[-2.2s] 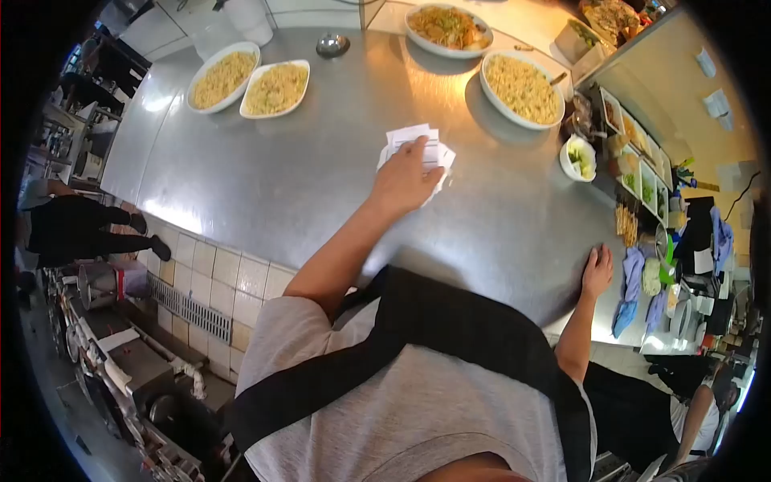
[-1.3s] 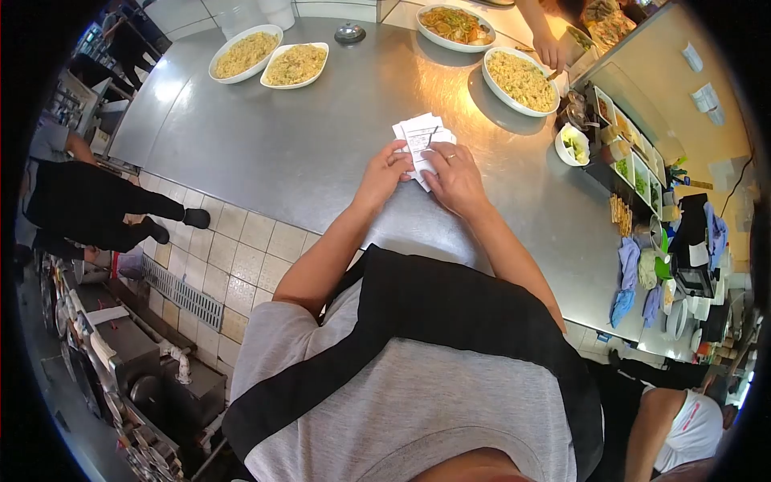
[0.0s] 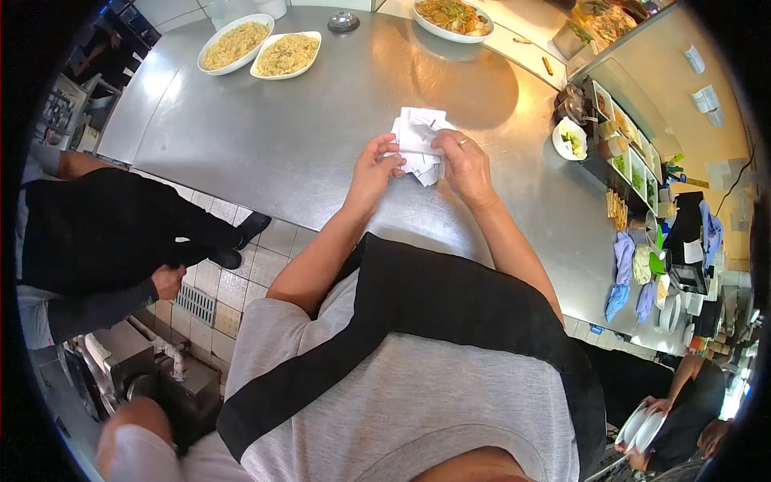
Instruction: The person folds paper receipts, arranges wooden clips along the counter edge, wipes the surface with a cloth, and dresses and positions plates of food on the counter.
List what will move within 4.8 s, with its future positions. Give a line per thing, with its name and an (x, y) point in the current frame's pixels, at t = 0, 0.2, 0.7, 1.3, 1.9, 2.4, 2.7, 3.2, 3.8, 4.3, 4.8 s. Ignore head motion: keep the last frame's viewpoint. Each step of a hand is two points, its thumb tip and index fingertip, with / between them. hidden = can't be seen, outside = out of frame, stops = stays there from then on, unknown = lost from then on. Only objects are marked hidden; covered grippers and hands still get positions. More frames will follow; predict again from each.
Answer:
stack of white paper receipts: (422, 145) (419, 142) (418, 143) (414, 157) (414, 157) (414, 145) (414, 146) (414, 148) (408, 145) (410, 150) (415, 164)
white paper slip: hidden hidden hidden (526, 115) (510, 128) (496, 131) (485, 126) (455, 126) (426, 136) hidden hidden
curled printed receipt: hidden hidden hidden (416, 95) (423, 121) (418, 136) (418, 139) (420, 140) hidden hidden hidden
left hand: (398, 156)/(397, 137) (400, 146)/(400, 124) (407, 145)/(411, 128) (404, 100)/(406, 82) (422, 123)/(424, 100) (424, 158)/(406, 128) (422, 180)/(415, 150) (395, 142)/(393, 124) (427, 175)/(437, 164) (427, 189)/(434, 180) (385, 165)/(389, 153)
right hand: (441, 147)/(437, 143) (429, 156)/(431, 142) (439, 134)/(436, 123) (538, 129)/(538, 113) (520, 140)/(522, 123) (507, 145)/(510, 127) (490, 152)/(504, 127) (464, 147)/(473, 121) (431, 171)/(425, 153) (426, 184)/(420, 165) (444, 158)/(446, 150)

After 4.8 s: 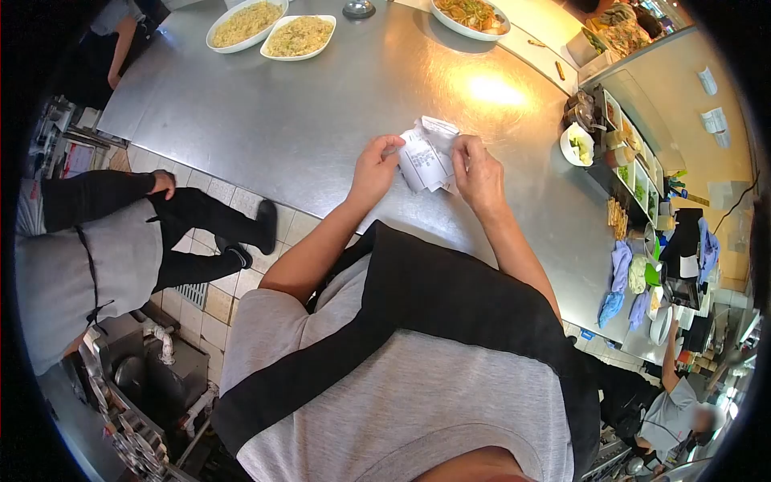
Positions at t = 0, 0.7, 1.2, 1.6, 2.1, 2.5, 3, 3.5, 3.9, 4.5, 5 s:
stack of white paper receipts: (428, 155) (426, 156) (428, 153) (427, 154) (428, 155) (429, 154) (428, 153) (445, 115) (395, 27) outside outside
left hand: (393, 154)/(399, 143) (404, 179)/(403, 163) (405, 180)/(403, 172) (403, 179)/(406, 170) (400, 167)/(408, 164) (408, 176)/(411, 175) (393, 131)/(391, 117) (447, 112)/(446, 112) (393, 19)/(392, 23) outside outside
right hand: (455, 152)/(459, 144) (454, 163)/(445, 154) (428, 190)/(443, 156) (426, 197)/(441, 158) (430, 190)/(441, 161) (458, 162)/(456, 153) (434, 200)/(437, 180) (528, 236)/(533, 226) (529, 237)/(537, 224) (530, 239)/(537, 223) (531, 213)/(538, 201)

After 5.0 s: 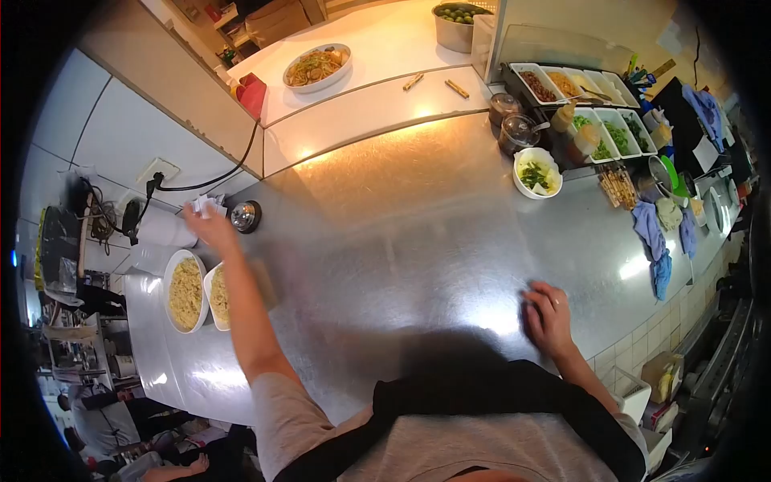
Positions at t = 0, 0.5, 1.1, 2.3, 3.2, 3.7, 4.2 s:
bunch of wooden clips: (618, 187) (618, 187) (618, 187) (619, 188) (617, 186) (591, 195) (591, 199)
wooden clip: (457, 88) (442, 148) (416, 248) (590, 212) (576, 209) hidden hidden
left hand: (209, 203)/(192, 203) (366, 187)/(349, 169) (360, 191)/(348, 176) (522, 319)/(512, 307) (614, 206)/(614, 189) (592, 200)/(584, 186) (584, 202)/(580, 190)
right hand: (531, 311)/(530, 297) (446, 93)/(445, 79) (433, 252)/(434, 248) (630, 216)/(626, 205) (633, 205)/(632, 196) (615, 209)/(616, 192) (627, 202)/(622, 194)

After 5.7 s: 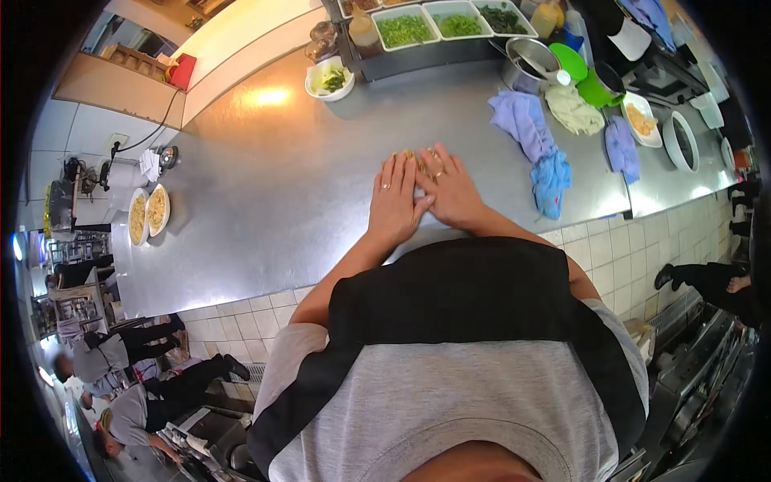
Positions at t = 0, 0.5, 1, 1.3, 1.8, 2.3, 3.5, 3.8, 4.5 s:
bunch of wooden clips: (417, 169) (391, 216) stops
wooden clip: hidden (420, 195) (458, 196) (463, 206) (534, 260) (490, 258) (478, 240) (529, 251) (526, 231)
left hand: (431, 197)/(411, 161) (356, 302)/(357, 286) (314, 285)/(302, 272) (338, 306)/(332, 295) (340, 314)/(318, 290) (330, 296)/(303, 275) (314, 281)/(295, 259) (316, 284)/(295, 263) (332, 301)/(303, 284)
right hand: (422, 195)/(413, 166) (425, 210)/(427, 197) (465, 206)/(470, 201) (471, 217)/(479, 209) (532, 272)/(531, 269) (490, 272)/(490, 268) (487, 262)/(491, 253) (521, 259)/(518, 255) (528, 244)/(526, 240)

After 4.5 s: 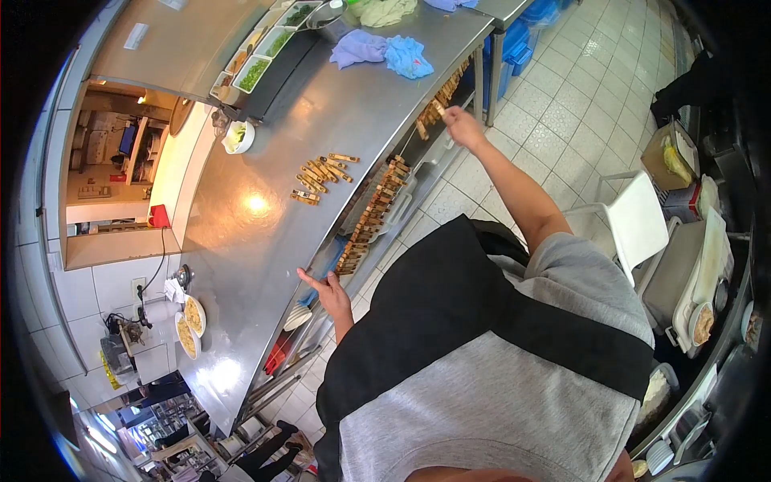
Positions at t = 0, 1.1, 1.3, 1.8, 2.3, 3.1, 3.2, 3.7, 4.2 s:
wooden clip: (440, 108) (441, 109) (434, 118) (430, 119) (426, 127) hidden hidden hidden hidden
wooden clip: hidden hidden hidden (345, 157) (345, 157) (343, 155) (344, 152) (336, 136) (422, 135)
right hand: (446, 113)/(447, 114) (446, 114)/(444, 115) (440, 122)/(440, 122) (432, 131)/(425, 136) (436, 131)/(435, 132) (349, 155)/(353, 148) (347, 157)/(351, 149) (337, 143)/(337, 134) (427, 142)/(428, 131)

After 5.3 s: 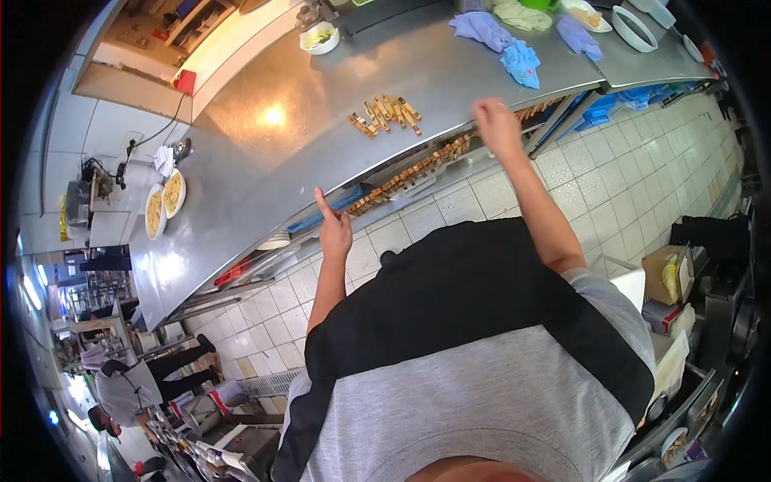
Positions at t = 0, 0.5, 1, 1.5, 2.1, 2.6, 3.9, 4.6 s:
wooden clip: (410, 108) (428, 108) (425, 90) (509, 130) hidden hidden hidden hidden
wooden clip: hidden hidden hidden hidden hidden (403, 111) (398, 192) (414, 180)
left hand: (344, 215)/(314, 192) (343, 215)/(313, 192) (343, 215)/(314, 190) (343, 216)/(314, 190) (344, 214)/(314, 190) (343, 214)/(314, 191) (317, 225)/(288, 203) (316, 226)/(288, 203)
right hand: (476, 107)/(478, 106) (438, 110)/(444, 109) (424, 95)/(426, 89) (514, 139)/(518, 146) (504, 121)/(511, 123) (406, 111)/(412, 106) (402, 201)/(410, 203) (417, 193)/(424, 196)

